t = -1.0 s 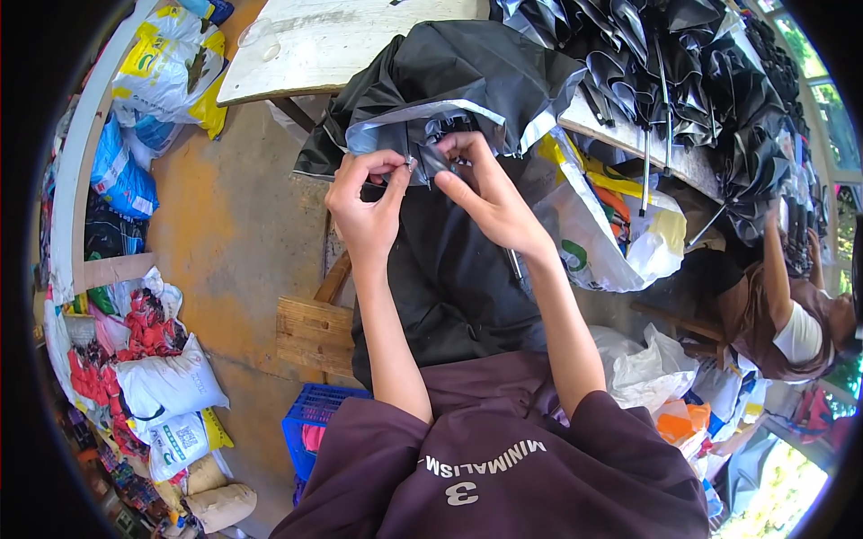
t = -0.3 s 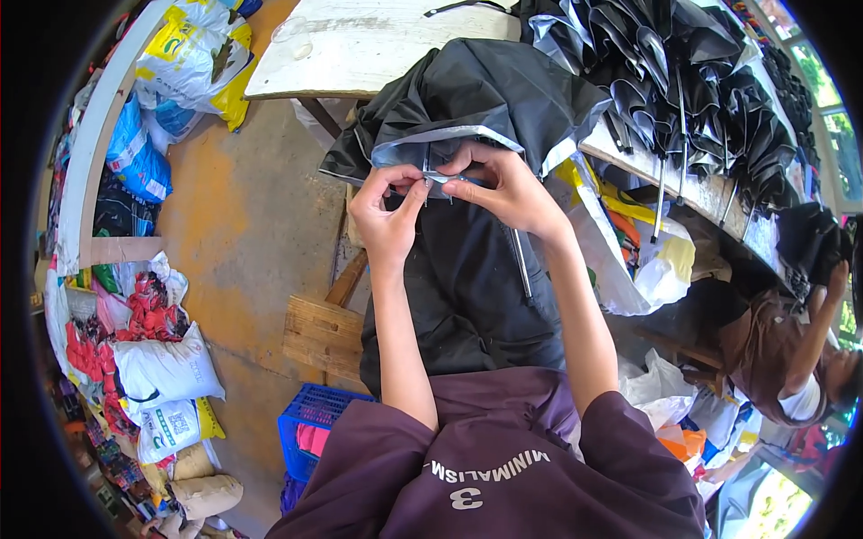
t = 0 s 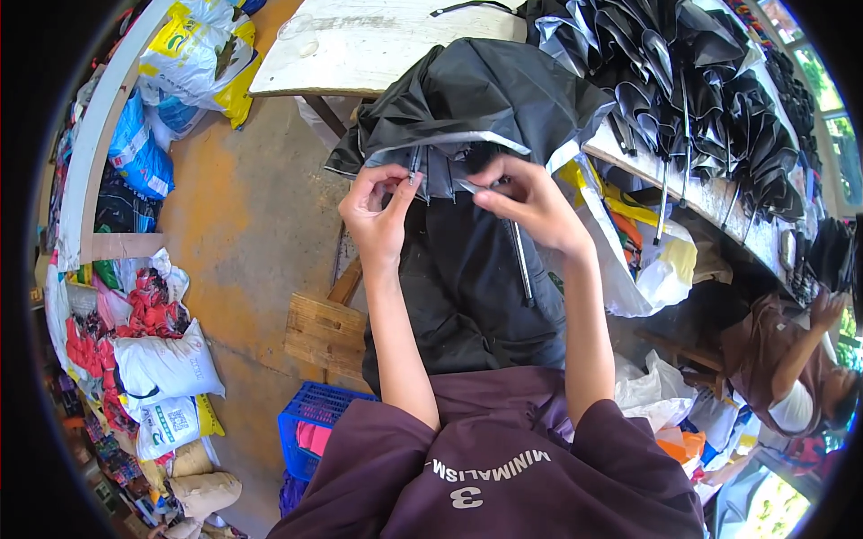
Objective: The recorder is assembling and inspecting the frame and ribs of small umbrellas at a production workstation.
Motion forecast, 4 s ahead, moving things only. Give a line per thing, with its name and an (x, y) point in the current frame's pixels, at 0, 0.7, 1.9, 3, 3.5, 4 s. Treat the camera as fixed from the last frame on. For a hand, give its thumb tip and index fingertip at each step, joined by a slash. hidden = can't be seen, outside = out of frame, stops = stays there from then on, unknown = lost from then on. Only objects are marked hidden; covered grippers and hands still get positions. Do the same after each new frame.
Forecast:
black folding umbrella with silver lining: (468, 113) (480, 110) (492, 117) (476, 139) stops
left hand: (415, 179)/(405, 174) (418, 188)/(414, 191) (356, 162)/(360, 163) (421, 222)/(422, 221) stops
right hand: (471, 203)/(474, 193) (428, 177)/(434, 177) (558, 255)/(562, 243) (467, 249)/(474, 232) (452, 243)/(454, 233) (457, 239)/(459, 235)

